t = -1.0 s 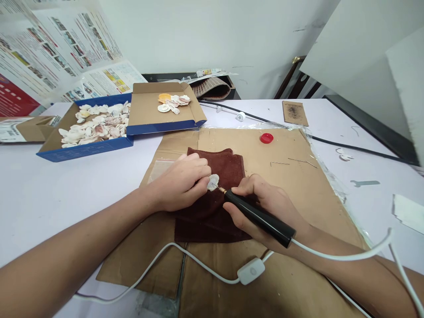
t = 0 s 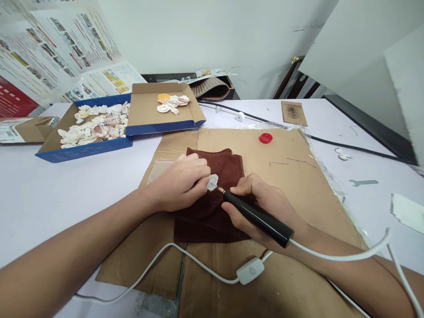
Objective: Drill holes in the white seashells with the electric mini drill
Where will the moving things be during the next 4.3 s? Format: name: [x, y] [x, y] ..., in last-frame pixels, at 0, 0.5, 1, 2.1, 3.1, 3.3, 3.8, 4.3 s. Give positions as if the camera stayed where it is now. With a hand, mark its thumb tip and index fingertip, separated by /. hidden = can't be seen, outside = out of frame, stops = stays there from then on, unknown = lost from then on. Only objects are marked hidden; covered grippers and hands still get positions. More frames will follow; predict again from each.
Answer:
right hand: [227, 201]/[240, 199] [228, 201]/[239, 199] [232, 206]/[221, 206] [230, 205]/[229, 195] [228, 204]/[234, 202] [227, 204]/[234, 202] [227, 204]/[233, 201] [228, 202]/[232, 198]

